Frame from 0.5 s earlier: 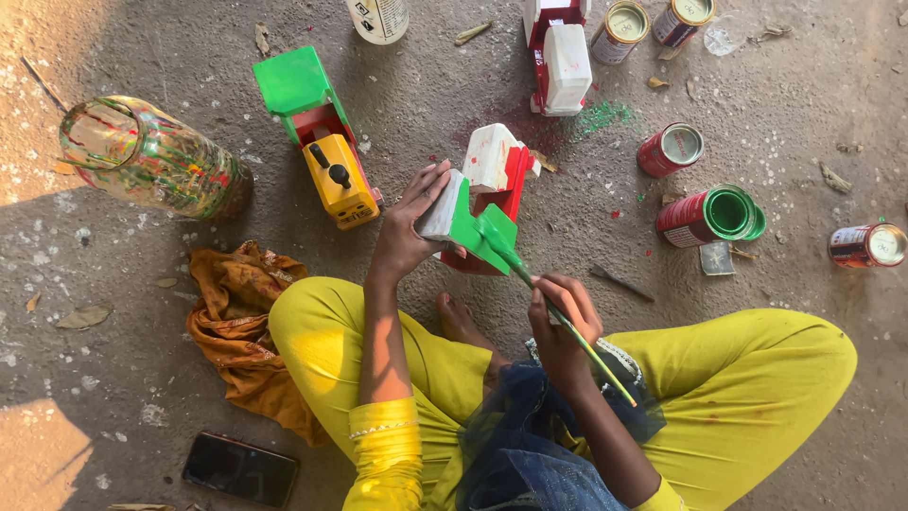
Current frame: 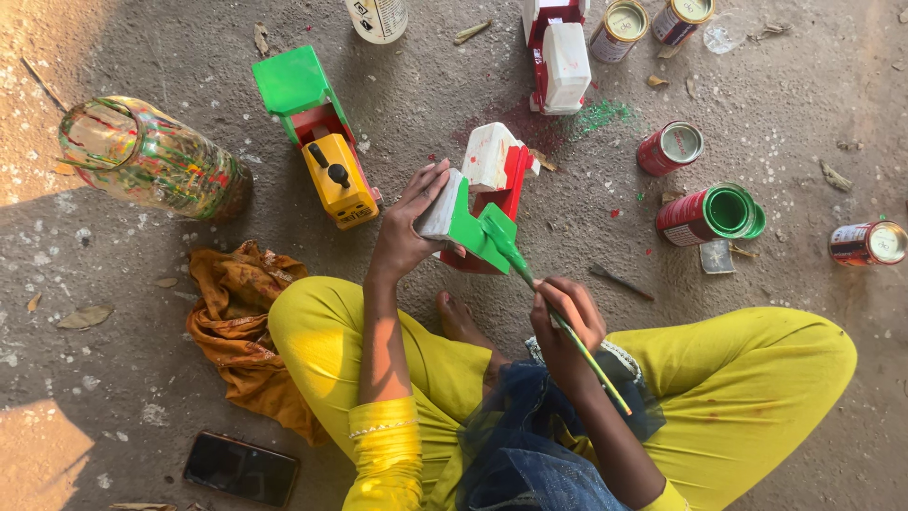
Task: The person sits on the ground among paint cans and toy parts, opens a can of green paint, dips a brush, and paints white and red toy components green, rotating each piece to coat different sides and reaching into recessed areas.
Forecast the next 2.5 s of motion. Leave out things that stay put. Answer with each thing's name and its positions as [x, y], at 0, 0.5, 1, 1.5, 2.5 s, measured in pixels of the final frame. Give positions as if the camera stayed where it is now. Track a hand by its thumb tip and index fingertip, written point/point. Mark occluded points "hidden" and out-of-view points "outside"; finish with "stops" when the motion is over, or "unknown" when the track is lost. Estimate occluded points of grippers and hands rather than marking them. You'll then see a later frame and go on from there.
green paintbrush: [555, 314] [555, 320] [555, 324] [541, 320] [569, 334]
right hand: [540, 296]/[541, 285] [538, 296]/[540, 286] [539, 302]/[541, 290] [530, 308]/[529, 292] [557, 315]/[557, 301]

